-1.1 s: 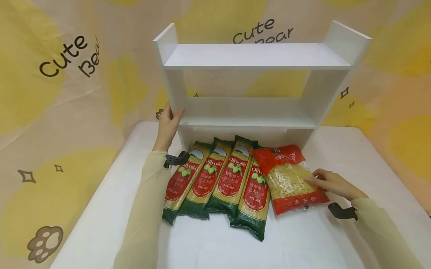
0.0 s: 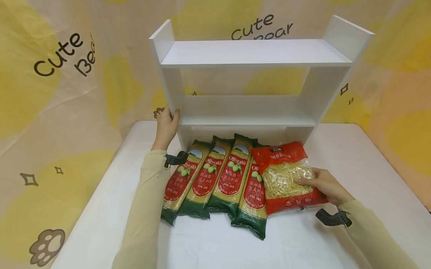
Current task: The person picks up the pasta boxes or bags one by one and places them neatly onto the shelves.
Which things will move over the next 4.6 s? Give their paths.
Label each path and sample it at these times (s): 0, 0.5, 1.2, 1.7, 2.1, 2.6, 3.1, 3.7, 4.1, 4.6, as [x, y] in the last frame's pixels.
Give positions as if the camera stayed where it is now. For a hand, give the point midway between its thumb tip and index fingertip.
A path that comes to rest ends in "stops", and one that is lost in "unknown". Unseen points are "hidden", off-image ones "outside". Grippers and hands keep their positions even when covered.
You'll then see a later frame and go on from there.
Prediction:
red and clear bag of short pasta: [288, 178] [289, 176] [290, 167] [290, 169] [297, 156] [301, 137] [295, 105] [271, 66] [255, 38] [235, 43]
right hand: [296, 177] [296, 174] [299, 166] [304, 169] [313, 156] [320, 135] [312, 98] [286, 58] [265, 30] [243, 27]

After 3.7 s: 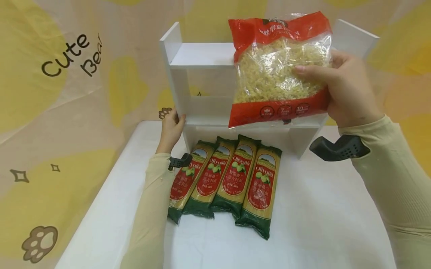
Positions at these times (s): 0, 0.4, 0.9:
red and clear bag of short pasta: [281, 70] [265, 43] [244, 46]
right hand: [297, 62] [276, 35] [253, 31]

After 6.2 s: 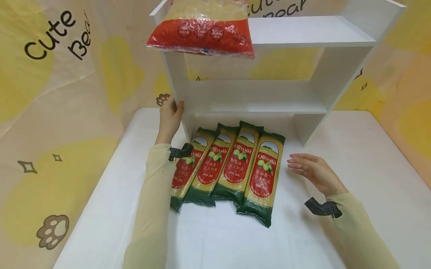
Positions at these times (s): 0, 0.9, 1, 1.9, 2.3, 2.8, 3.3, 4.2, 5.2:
right hand: [290, 157] [283, 175] [282, 175] [275, 177] [269, 177] [266, 176] [261, 179] [262, 179] [266, 179]

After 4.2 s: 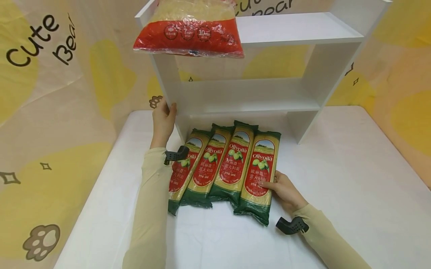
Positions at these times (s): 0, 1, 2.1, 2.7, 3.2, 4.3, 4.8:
green and gold Olivoila spaghetti pack: [259, 176] [261, 176] [271, 177] [278, 176] [280, 180] [303, 152] [306, 139]
right hand: [258, 178] [261, 178] [274, 176] [281, 173] [283, 179] [311, 159] [315, 146]

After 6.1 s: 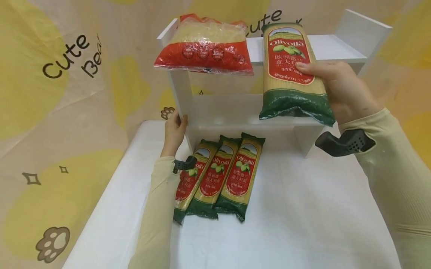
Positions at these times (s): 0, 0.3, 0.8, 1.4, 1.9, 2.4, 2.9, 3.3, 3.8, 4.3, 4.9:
green and gold Olivoila spaghetti pack: [292, 69] [283, 56] [277, 51] stops
right hand: [293, 68] [286, 54] [281, 46] [280, 51] [281, 50] unknown

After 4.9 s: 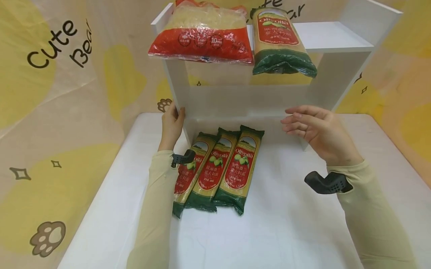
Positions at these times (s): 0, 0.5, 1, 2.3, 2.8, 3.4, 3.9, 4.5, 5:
right hand: [288, 115] [278, 140] [270, 153] [255, 175] [251, 175] [248, 174] [244, 173] [241, 172] [240, 170]

